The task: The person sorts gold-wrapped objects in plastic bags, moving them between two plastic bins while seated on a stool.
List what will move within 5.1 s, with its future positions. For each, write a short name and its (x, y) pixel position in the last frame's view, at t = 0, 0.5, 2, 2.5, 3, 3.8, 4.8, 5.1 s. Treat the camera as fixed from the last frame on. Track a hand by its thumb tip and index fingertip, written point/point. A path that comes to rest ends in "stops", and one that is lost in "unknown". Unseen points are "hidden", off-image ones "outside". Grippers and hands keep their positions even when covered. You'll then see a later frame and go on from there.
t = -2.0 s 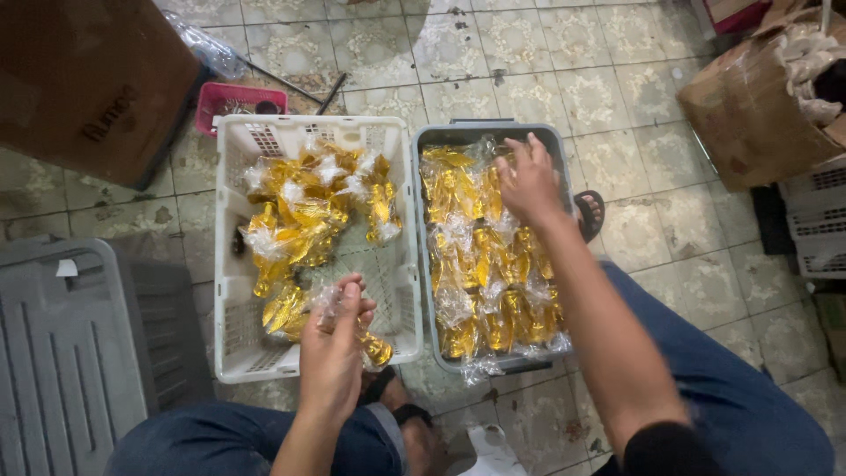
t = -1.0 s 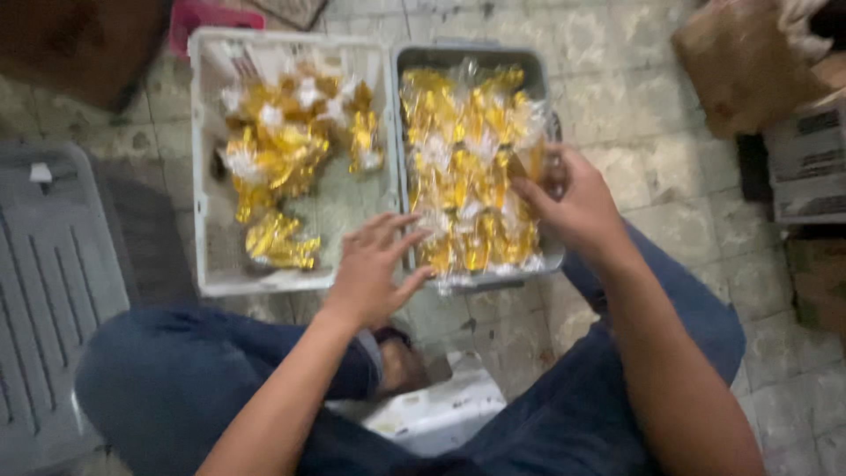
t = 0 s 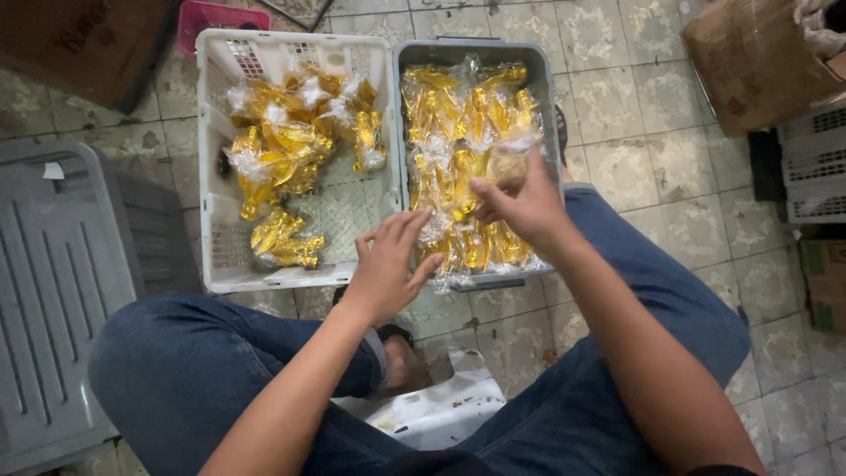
gold figurine in clear plastic bag: (496, 169) (434, 189) (428, 239) stops
bunch of bagged gold figurines: (286, 241) (286, 241) (286, 241) (286, 241) (286, 241) (286, 241) (308, 230) (302, 227)
left hand: (443, 257)/(429, 211) (401, 222)/(397, 200) (424, 275)/(421, 232) (424, 273)/(420, 231) (420, 264)/(419, 232) (421, 255)/(421, 236) (317, 235)/(267, 221) (300, 220)/(292, 221)
right hand: (470, 183)/(511, 149) (463, 196)/(488, 144) (432, 260)/(438, 245) (441, 261)/(422, 230) (438, 270)/(424, 226) (438, 271)/(432, 236) (464, 255)/(446, 212) (429, 250)/(419, 211)

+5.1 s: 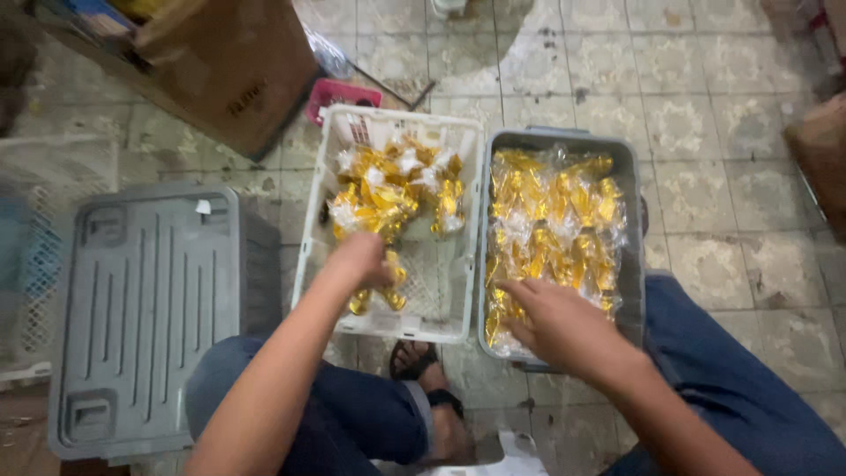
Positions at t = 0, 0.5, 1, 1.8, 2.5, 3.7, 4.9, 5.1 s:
bunch of bagged gold figurines: (381, 280) (444, 300) (443, 318) (460, 328) (444, 295) (438, 280) (406, 256) (412, 254)
gold figurine in clear plastic bag: hidden hidden hidden hidden (555, 287) (501, 284) (529, 308) (521, 301)
left hand: (380, 273)/(373, 274) (448, 310)/(440, 233) (471, 338)/(462, 278) (445, 349)/(468, 317) (442, 323)/(454, 275) (443, 299)/(454, 263) (407, 269)/(403, 245) (430, 266)/(420, 240)
right hand: (502, 325)/(495, 286) (437, 338)/(439, 284) (459, 328)/(449, 270) (473, 330)/(450, 304) (559, 302)/(577, 310) (504, 316)/(508, 274) (544, 339)/(531, 322) (534, 327)/(524, 308)

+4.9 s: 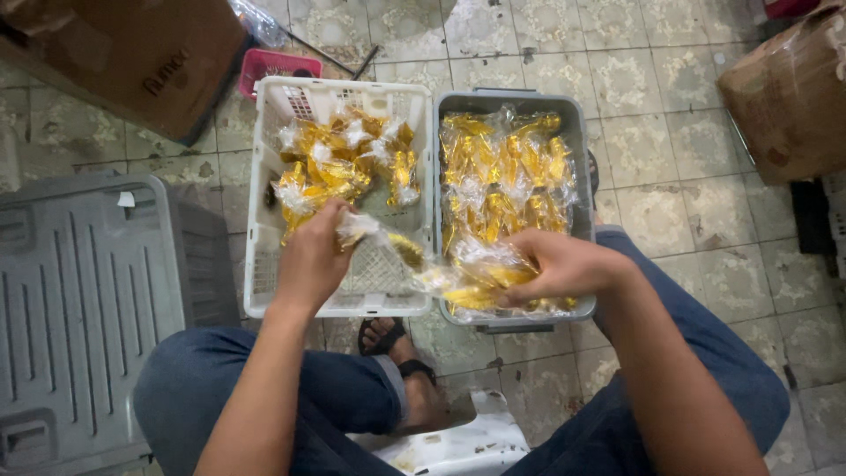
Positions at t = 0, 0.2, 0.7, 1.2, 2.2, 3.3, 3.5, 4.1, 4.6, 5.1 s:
bunch of bagged gold figurines: (357, 230) (361, 227) (383, 257) (332, 219) (395, 260) (407, 272) (405, 273) (373, 232) (378, 229) (380, 229)
gold figurine in clear plastic bag: (486, 270) (479, 264) (441, 282) (488, 268) (474, 223) (465, 239) (466, 238) (502, 218) (492, 256) (486, 264)
left hand: (361, 244)/(353, 219) (382, 238)/(370, 212) (402, 282)/(408, 243) (359, 237)/(335, 222) (428, 267)/(426, 251) (439, 300)/(456, 269) (435, 303)/(452, 270) (417, 248)/(417, 222) stops
right hand: (502, 299)/(490, 283) (492, 288)/(482, 270) (432, 315)/(420, 294) (502, 287)/(498, 278) (462, 216)/(452, 234) (472, 246)/(461, 218) (486, 241)/(470, 217) (503, 247)/(492, 241) (485, 280)/(496, 247) (479, 297)/(502, 244)

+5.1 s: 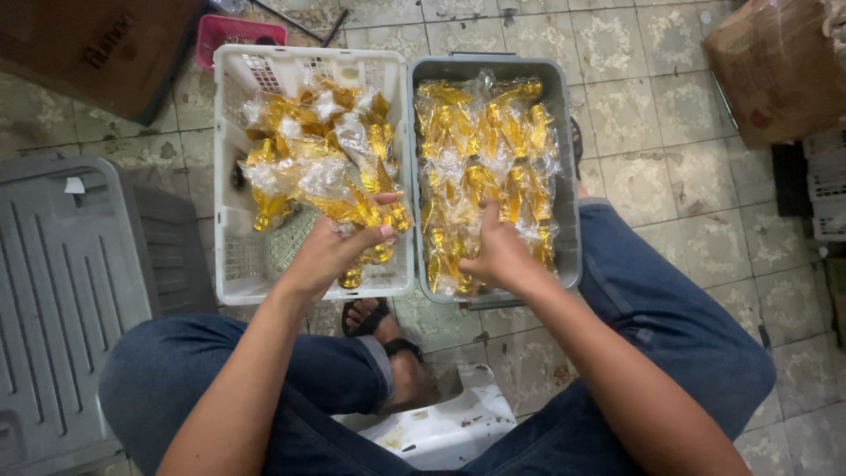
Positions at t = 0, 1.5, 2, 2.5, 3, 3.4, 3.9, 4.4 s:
bunch of bagged gold figurines: (349, 209) (375, 241) (394, 256) (467, 304) (475, 285) (468, 278) (466, 278) (461, 263)
gold figurine in clear plastic bag: hidden (432, 228) (453, 248) (481, 252) (492, 246) (493, 249) (489, 243) (490, 243)
left hand: (392, 229)/(391, 196) (413, 275)/(421, 240) (430, 295)/(442, 239) (455, 347)/(465, 314) (470, 327)/(478, 301) (472, 319)/(466, 301) (468, 322)/(463, 301) (471, 303)/(461, 287)
right hand: (460, 274)/(482, 219) (447, 233)/(442, 222) (467, 225)/(458, 218) (480, 262)/(474, 256) (486, 253)/(483, 242) (495, 251)/(486, 247) (496, 258)/(483, 247) (485, 266)/(482, 228)

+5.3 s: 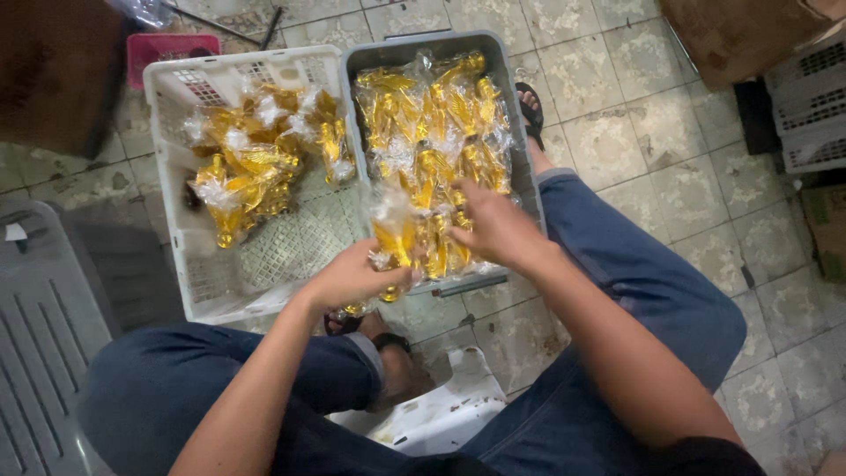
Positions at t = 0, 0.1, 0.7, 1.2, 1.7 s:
bunch of bagged gold figurines: (393, 238) (385, 231) (352, 218) (362, 217) (395, 217)
left hand: (426, 273)/(412, 262) (426, 260)/(413, 260) (376, 221)/(367, 218) (402, 239)/(383, 222) (408, 265)/(386, 233)
right hand: (451, 238)/(453, 194) (451, 222)/(455, 186) (425, 260)/(421, 242) (407, 237)/(404, 210) (393, 219)/(417, 229)

